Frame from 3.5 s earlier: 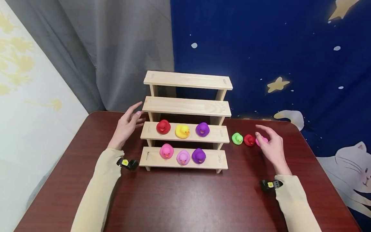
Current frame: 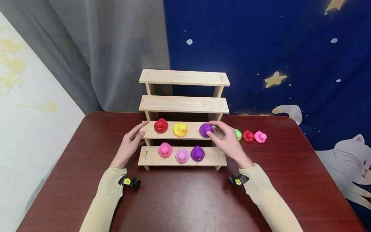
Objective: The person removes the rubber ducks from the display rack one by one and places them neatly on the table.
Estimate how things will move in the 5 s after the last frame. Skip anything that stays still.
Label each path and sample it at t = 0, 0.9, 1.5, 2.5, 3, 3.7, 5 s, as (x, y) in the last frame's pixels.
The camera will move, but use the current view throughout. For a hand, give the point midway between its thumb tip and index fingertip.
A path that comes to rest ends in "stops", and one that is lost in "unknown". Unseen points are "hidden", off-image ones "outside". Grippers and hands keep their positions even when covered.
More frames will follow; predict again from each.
purple rubber duck: (206, 130) (228, 129) (240, 130) (242, 138) (239, 144) (238, 148) (238, 148)
right hand: (203, 128) (226, 128) (239, 129) (241, 138) (238, 142) (237, 146) (235, 134)

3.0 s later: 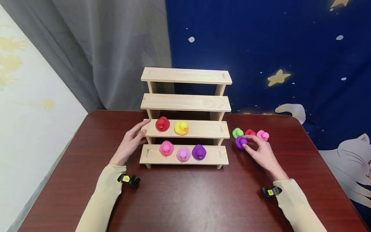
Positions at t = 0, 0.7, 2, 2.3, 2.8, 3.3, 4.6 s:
right hand: (240, 141) (239, 145) (236, 133) (232, 131) (222, 127) (208, 127) (184, 122)

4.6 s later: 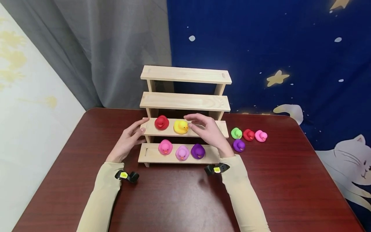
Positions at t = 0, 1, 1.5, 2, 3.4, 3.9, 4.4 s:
yellow rubber duck: (181, 127) (186, 129) (194, 128) (204, 129) (233, 131) (241, 133) (249, 136)
right hand: (183, 121) (185, 127) (193, 126) (203, 126) (233, 129) (242, 131) (250, 134)

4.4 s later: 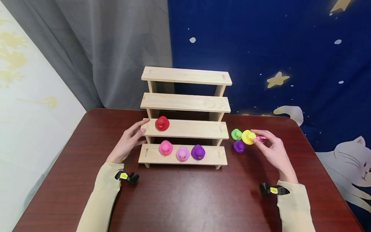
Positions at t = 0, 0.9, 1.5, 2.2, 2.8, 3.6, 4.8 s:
yellow rubber duck: (249, 137) (254, 145) stops
right hand: (250, 135) (255, 144) (253, 146) (253, 145) (248, 140) (231, 131) (177, 127)

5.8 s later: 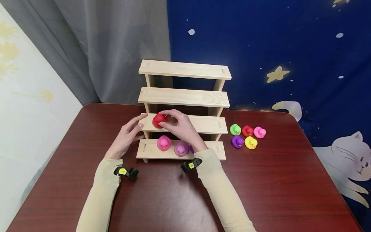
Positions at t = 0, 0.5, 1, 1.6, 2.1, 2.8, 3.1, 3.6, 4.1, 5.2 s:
red rubber duck: (159, 121) (159, 123) (162, 122) (174, 121) (189, 122) (211, 123) (220, 124) (239, 128) (254, 131) (269, 140)
left hand: (142, 120) (142, 119) (142, 119) (142, 119) (142, 119) (133, 123) (131, 127) (131, 136) (134, 143) (139, 149)
right hand: (156, 119) (156, 121) (158, 120) (171, 119) (186, 121) (210, 122) (219, 123) (240, 127) (254, 129) (270, 138)

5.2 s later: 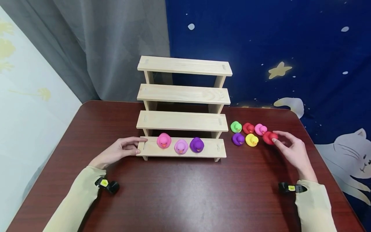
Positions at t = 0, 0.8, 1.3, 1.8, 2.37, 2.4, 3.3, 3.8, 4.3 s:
right hand: (271, 136) (266, 139) (266, 139) (265, 136) (255, 136) (254, 136) (230, 140) (217, 143) (202, 145)

